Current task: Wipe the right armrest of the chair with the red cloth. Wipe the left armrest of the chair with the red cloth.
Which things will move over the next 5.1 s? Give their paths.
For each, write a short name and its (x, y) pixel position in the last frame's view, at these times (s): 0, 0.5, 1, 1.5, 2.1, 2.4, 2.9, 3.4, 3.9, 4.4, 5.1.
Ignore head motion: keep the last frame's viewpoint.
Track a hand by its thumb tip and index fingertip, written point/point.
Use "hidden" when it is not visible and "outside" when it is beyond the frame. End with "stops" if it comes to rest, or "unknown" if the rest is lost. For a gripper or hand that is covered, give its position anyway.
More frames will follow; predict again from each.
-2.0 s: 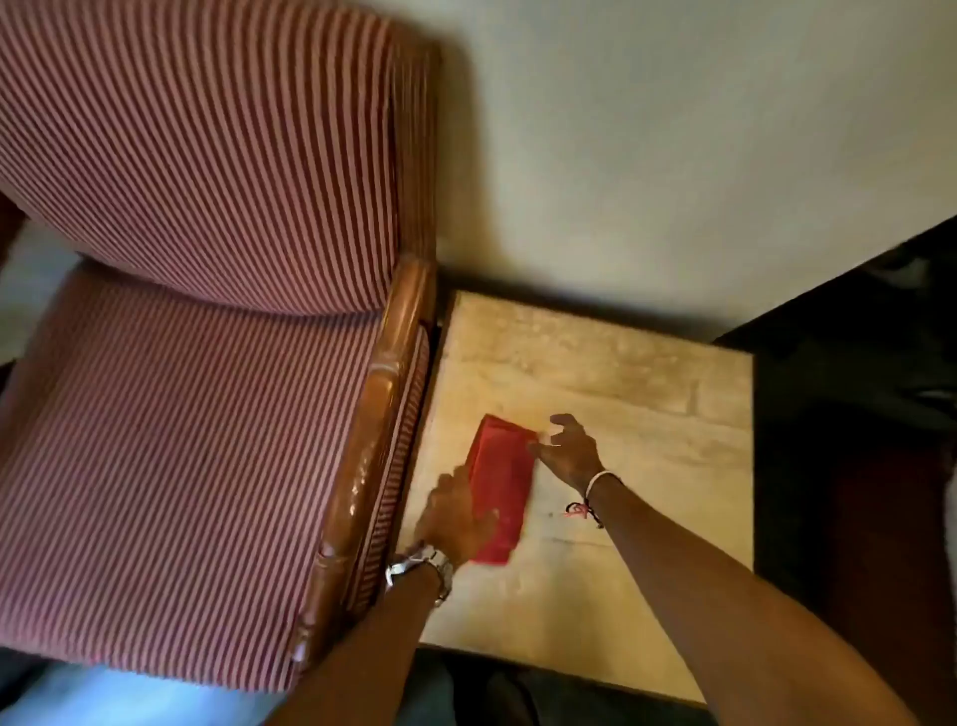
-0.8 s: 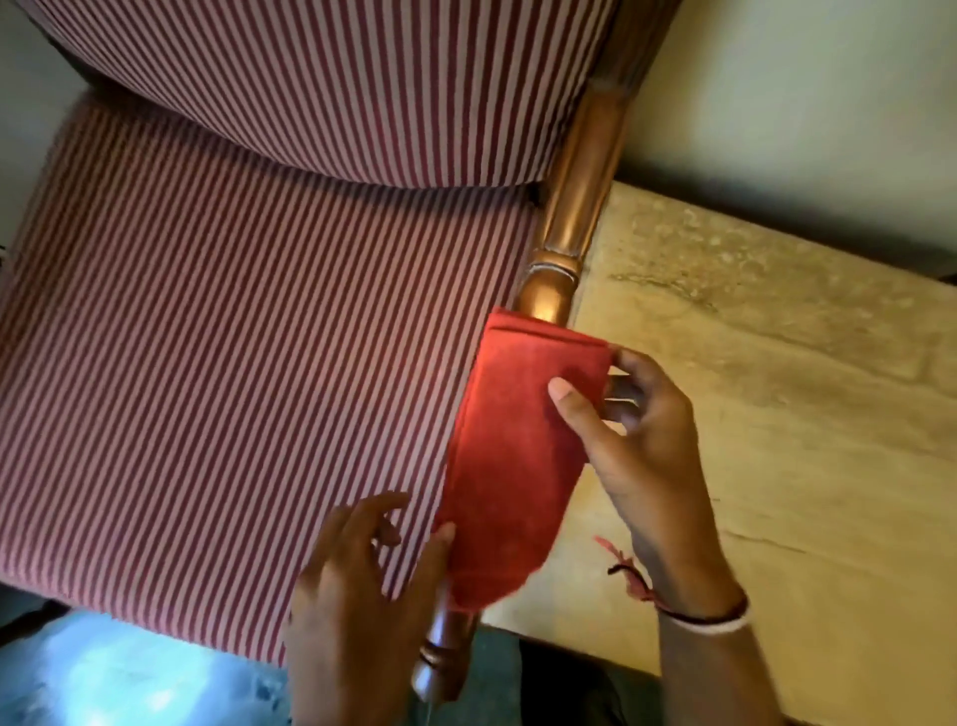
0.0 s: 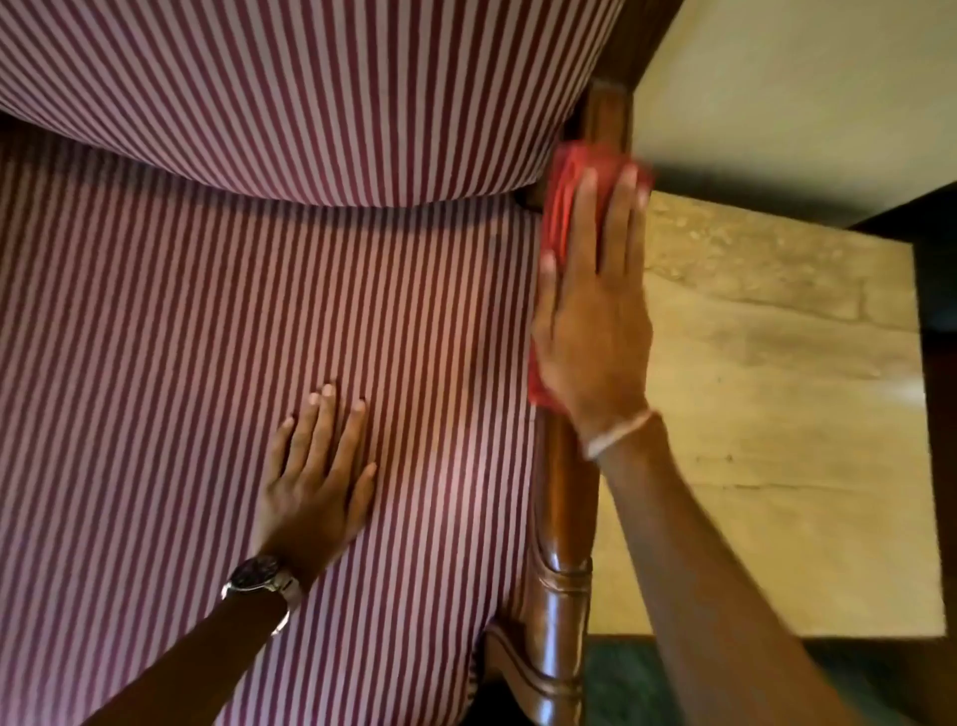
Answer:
folded red cloth: (583, 272) (581, 334) (586, 382) (588, 377) (577, 401) (580, 426) (575, 370) (580, 374) (588, 484) (530, 487) outside
left hand: (363, 463)/(345, 405) (363, 461)/(343, 403) (359, 463)/(342, 404) (360, 463)/(345, 405) (361, 461)/(347, 404) (359, 463)/(345, 406) (358, 463)/(344, 406) (357, 462)/(342, 404) (394, 453)/(374, 419) (509, 502)/(479, 465) outside
right hand: (553, 258)/(600, 192) (501, 335)/(581, 268) (516, 384)/(596, 314) (534, 383)/(586, 318) (536, 396)/(572, 328) (536, 414)/(583, 345) (528, 370)/(569, 285) (532, 354)/(582, 286) (569, 454)/(607, 382) (574, 414)/(565, 372) outside

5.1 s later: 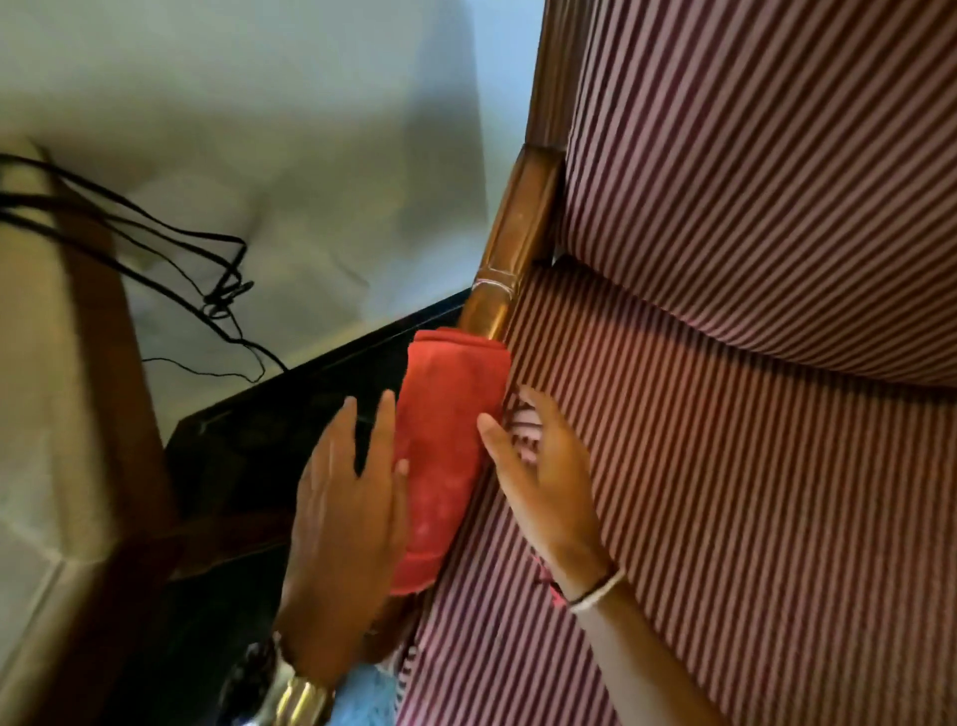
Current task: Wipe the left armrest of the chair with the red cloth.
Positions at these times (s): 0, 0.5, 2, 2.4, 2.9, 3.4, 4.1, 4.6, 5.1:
folded red cloth: (444, 454) (463, 356) (470, 329) (478, 302) (463, 346) (447, 388) (466, 329) (468, 339) (494, 272)
left hand: (405, 452)/(379, 392) (502, 374)/(492, 313) (501, 335)/(498, 274) (505, 299)/(497, 240) (488, 343)/(480, 283) (476, 377)/(465, 319) (499, 319)/(492, 261) (499, 350)/(501, 285) (524, 285)/(530, 215)
right hand: (487, 412)/(500, 390) (587, 504)/(617, 456) stops

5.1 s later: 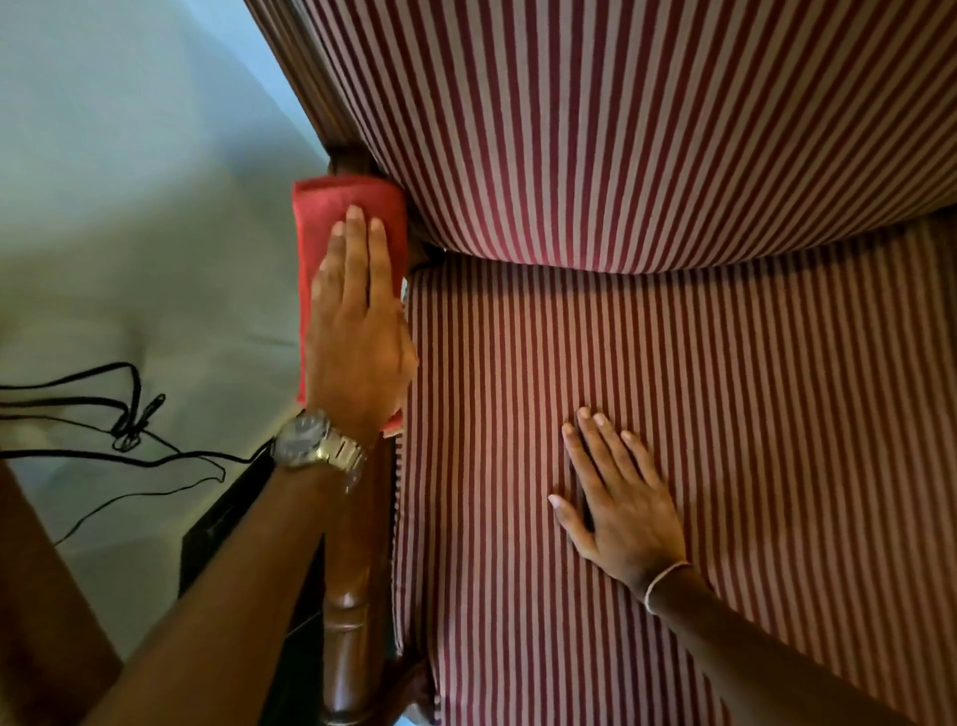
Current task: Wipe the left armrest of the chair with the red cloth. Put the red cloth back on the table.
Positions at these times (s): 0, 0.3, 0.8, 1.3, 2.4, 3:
folded red cloth: (351, 304) (351, 510) (347, 495) (350, 535) outside outside
left hand: (390, 304)/(363, 231) (403, 499)/(380, 441) (384, 477)/(362, 415) (312, 567)/(276, 518) outside outside
right hand: (556, 492)/(576, 425) (556, 493)/(576, 426) (554, 495)/(574, 427) (373, 482)/(388, 441) outside outside

